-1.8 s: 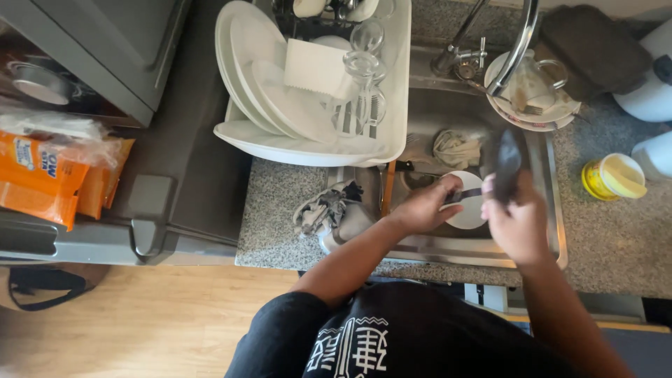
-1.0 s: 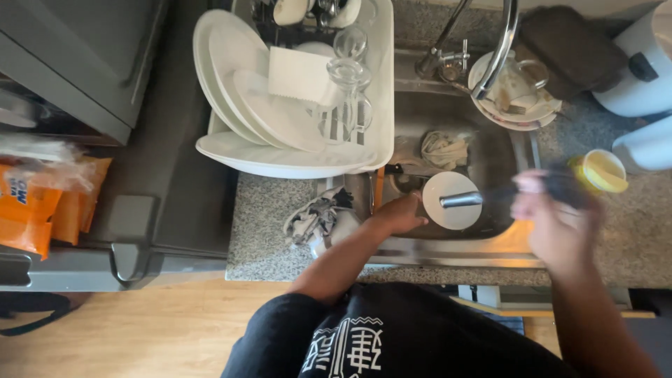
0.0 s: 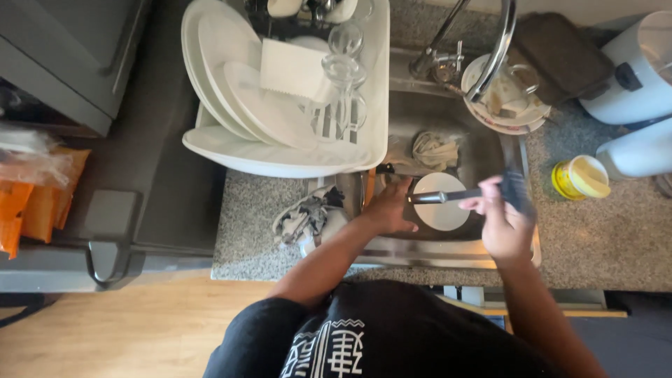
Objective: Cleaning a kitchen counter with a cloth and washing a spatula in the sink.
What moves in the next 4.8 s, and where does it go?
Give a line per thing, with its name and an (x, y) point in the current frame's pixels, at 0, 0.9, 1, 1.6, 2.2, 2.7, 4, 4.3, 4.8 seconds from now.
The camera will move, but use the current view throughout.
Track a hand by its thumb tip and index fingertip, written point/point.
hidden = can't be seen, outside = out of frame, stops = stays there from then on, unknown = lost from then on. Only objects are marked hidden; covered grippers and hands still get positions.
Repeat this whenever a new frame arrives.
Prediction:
black spatula with metal handle: (475, 193) (463, 195) (463, 193) (486, 191) (597, 153) outside hidden (578, 41) (521, 191)
left hand: (415, 230)/(408, 179) (418, 226)/(416, 176) (418, 224)/(415, 177) (418, 220)/(419, 174) (397, 227)/(394, 196) (395, 221)/(391, 194) (398, 220)/(393, 194) (399, 222)/(393, 190) (440, 239)/(443, 224)
right hand: (492, 187)/(483, 186) (469, 184)/(466, 184) (479, 180)/(471, 181) (501, 186)/(494, 183) (630, 174)/(628, 162) outside outside (653, 86)/(622, 75) (553, 172)/(541, 175)

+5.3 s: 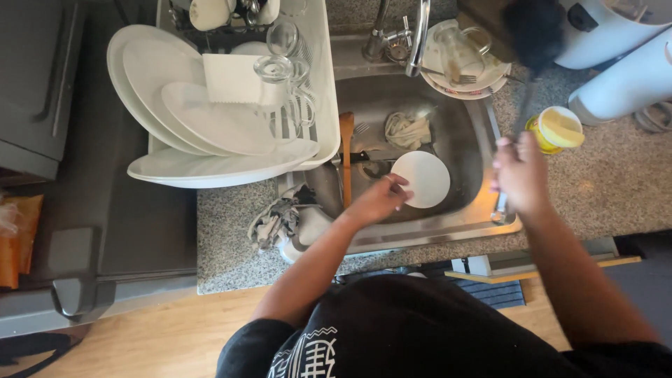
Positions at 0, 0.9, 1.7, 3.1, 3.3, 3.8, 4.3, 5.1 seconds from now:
black spatula with metal handle: (520, 124) (436, 172) (442, 176) (414, 173) (402, 156) (370, 3) outside outside
left hand: (407, 194)/(406, 184) (366, 145)/(353, 153) (357, 126)/(353, 139) (350, 159)/(358, 167) (366, 172)/(365, 175) (366, 176)/(373, 183) (365, 169)/(373, 177) (385, 184)/(382, 179)
right hand: (501, 138)/(500, 146) (438, 189)/(447, 184) (433, 207)/(442, 201) (415, 203)/(423, 205) (400, 182)/(408, 180) (360, 40)/(359, 34) outside outside

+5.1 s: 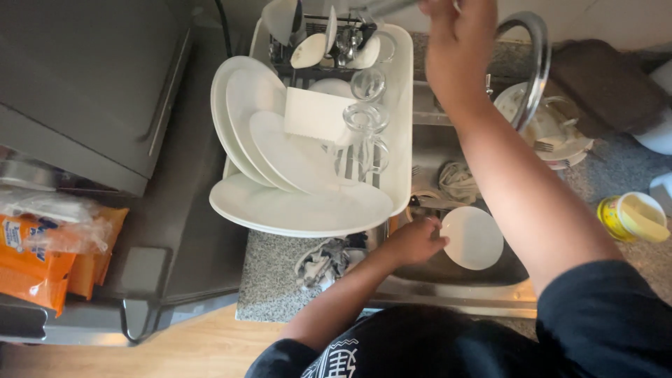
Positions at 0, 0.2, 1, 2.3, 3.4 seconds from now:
black spatula with metal handle: (399, 4) (584, 33) (665, 138) outside (367, 11)
white plastic rice paddle: (331, 29) (331, 29) (331, 29) hidden outside
left hand: (444, 240)/(439, 233) (456, 272)/(463, 246) (389, 129)/(394, 111) (321, 15)/outside outside
right hand: outside (505, 51)/(531, 28) (571, 142)/(602, 124) outside (357, 18)/(350, 14)

